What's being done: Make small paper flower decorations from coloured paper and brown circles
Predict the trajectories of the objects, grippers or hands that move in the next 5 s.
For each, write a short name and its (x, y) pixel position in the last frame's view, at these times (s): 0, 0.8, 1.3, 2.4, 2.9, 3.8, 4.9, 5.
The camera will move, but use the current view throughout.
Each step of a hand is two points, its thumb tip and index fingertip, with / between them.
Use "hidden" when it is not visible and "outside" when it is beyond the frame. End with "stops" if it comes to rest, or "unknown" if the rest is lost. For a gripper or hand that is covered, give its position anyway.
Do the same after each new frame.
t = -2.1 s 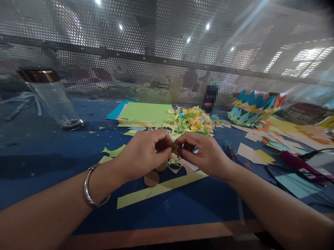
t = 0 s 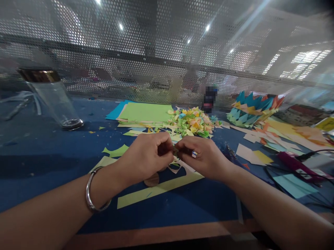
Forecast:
small green paper flower: (175, 149) (170, 138) (175, 146) (182, 158) (181, 159) (181, 160) (163, 120) (159, 123)
blue hot glue gun: (232, 156) (232, 156) (250, 172) (247, 200) (241, 196) (238, 195) (235, 153) (235, 153)
left hand: (169, 154)/(170, 155) (171, 135)/(167, 135) (175, 144)/(171, 141) (178, 160)/(176, 157) (179, 162)/(176, 159) (180, 164)/(178, 161) (162, 122)/(157, 120) (158, 126)/(153, 124)
right hand: (180, 153)/(178, 155) (247, 170)/(243, 163) (246, 174)/(242, 163) (220, 192)/(225, 191) (219, 191)/(225, 192) (219, 192)/(227, 196) (237, 157)/(237, 154) (238, 160)/(236, 154)

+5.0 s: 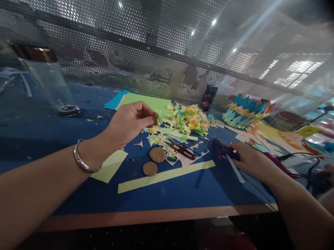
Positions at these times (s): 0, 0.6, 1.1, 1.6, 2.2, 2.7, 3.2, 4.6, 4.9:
small green paper flower: (161, 117) (156, 127) (156, 127) (156, 127) (158, 133) (161, 134) stops
blue hot glue gun: (226, 151) (219, 148) stops
tiny pale yellow paper flower centre: hidden hidden (160, 147) (160, 147) (162, 136) (164, 135) stops
left hand: (161, 120)/(155, 117) (154, 126)/(152, 125) (153, 126)/(152, 126) (152, 126)/(151, 125) (156, 132)/(154, 131) (157, 136)/(156, 135) (158, 137)/(157, 139) (161, 136)/(157, 135) (161, 137)/(158, 136)
right hand: (228, 157)/(227, 152) (168, 148)/(167, 149) (167, 148)/(163, 150) (169, 150)/(163, 149) (169, 140)/(165, 139) (169, 138)/(168, 139) (168, 139)/(167, 141) (168, 140)/(167, 134) (168, 140)/(165, 133)

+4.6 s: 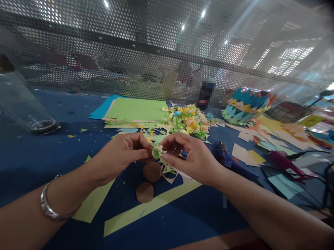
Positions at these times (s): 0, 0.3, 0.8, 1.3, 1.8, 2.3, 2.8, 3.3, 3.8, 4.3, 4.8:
small green paper flower: (157, 151) (157, 153) (159, 144) (173, 131) (189, 115) hidden hidden hidden hidden hidden hidden
brown cardboard circle: (152, 172) (152, 172) (152, 172) (152, 172) (152, 172) (152, 172) (156, 176) (163, 154) (157, 172) (155, 171) (153, 169)
tiny pale yellow paper flower centre: (160, 148) (161, 149) (162, 140) hidden hidden hidden hidden hidden hidden hidden hidden
left hand: (155, 152)/(150, 151) (156, 154)/(152, 152) (157, 148)/(149, 147) (155, 147)/(151, 151) (131, 127)/(128, 136) (103, 186)/(108, 177) (157, 181)/(153, 169) (164, 159)/(162, 150) (162, 173)/(159, 176) (159, 175)/(155, 176) (155, 172)/(150, 172)
right hand: (165, 157)/(163, 149) (165, 158)/(160, 149) (164, 151)/(165, 143) (177, 132)/(178, 134) (191, 115)/(191, 117) (177, 142)/(180, 146) (170, 155)/(175, 159) (168, 159)/(169, 161) (177, 153)/(180, 156) (239, 147)/(251, 148) (241, 151)/(250, 151)

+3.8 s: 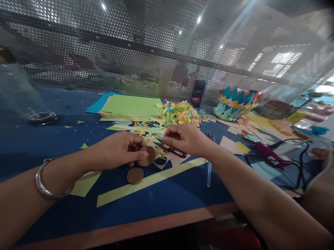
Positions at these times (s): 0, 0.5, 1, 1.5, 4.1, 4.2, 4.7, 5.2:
brown cardboard circle: (147, 156) (145, 155) (143, 155) (142, 150) hidden hidden hidden (129, 153)
yellow paper square: (242, 147) (242, 147) (244, 145) (246, 143) (157, 152) (156, 152) (156, 159) (149, 145)
pale pink paper piece: (229, 145) (229, 145) (231, 145) (231, 140) (146, 171) stops
pale pink paper piece: hidden hidden hidden hidden (229, 137) (233, 127) (165, 124) (157, 129)
left hand: (149, 155)/(148, 159) (147, 156)/(144, 158) (144, 155)/(141, 156) (141, 150)/(139, 151) (154, 152)/(153, 148) (154, 153)/(153, 148) (149, 154)/(150, 153) (147, 139)/(144, 139)
right hand: (164, 139)/(168, 142) (225, 138)/(236, 139) (228, 142)/(236, 143) (230, 133)/(234, 133) (228, 131)/(235, 135) (232, 122)/(237, 126) (166, 117)/(172, 120) (155, 134)/(158, 137)

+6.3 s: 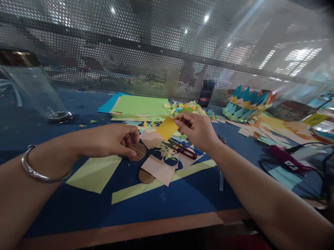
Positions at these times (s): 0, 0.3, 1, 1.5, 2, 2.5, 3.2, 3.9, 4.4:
brown cardboard circle: (137, 151) (150, 131) (157, 132) (157, 136) (155, 138) (155, 139) (157, 135) (147, 127) (148, 127)
yellow paper square: (167, 128) (166, 130) (157, 129) (155, 131) (154, 133) (154, 134) (157, 130) (148, 122) (148, 122)
red-handled thread snips: (184, 149) (184, 149) hidden hidden hidden hidden hidden (179, 148) (172, 127)
left hand: (138, 154)/(138, 146) (150, 133)/(147, 132) (161, 134)/(158, 123) (159, 129)/(161, 131) (157, 125)/(158, 134) (157, 124)/(158, 135) (162, 136)/(167, 126) (152, 126)/(152, 120) (156, 125)/(156, 119)
right hand: (177, 122)/(173, 122) (174, 122)/(172, 123) (164, 140)/(161, 125) (161, 146)/(158, 127) (162, 148)/(155, 129) (162, 149)/(154, 131) (166, 134)/(164, 117) (182, 152)/(186, 148) (170, 131)/(175, 131)

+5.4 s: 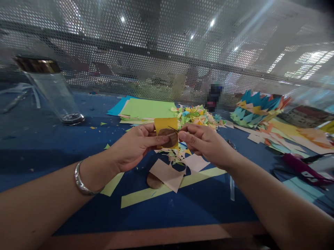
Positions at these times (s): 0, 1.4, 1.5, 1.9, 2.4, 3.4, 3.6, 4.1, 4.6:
brown cardboard circle: (167, 138) (167, 136) (168, 136) (167, 137) (166, 136) (159, 134) (163, 139) (159, 130) (162, 130)
yellow paper square: (166, 132) (169, 131) (170, 131) (171, 132) (171, 131) (165, 129) (165, 133) (167, 125) (168, 124)
left hand: (173, 137)/(175, 127) (172, 137)/(170, 126) (172, 137)/(168, 125) (171, 138)/(166, 122) (171, 136)/(165, 120) (167, 134)/(161, 117) (174, 141)/(168, 122) (171, 130)/(170, 125) (172, 131)/(172, 128)
right hand: (179, 134)/(182, 142) (179, 133)/(192, 145) (180, 133)/(193, 145) (180, 135)/(190, 146) (180, 133)/(192, 145) (174, 140)/(182, 139) (173, 141)/(175, 139) (180, 130)/(180, 137) (178, 131)/(184, 145)

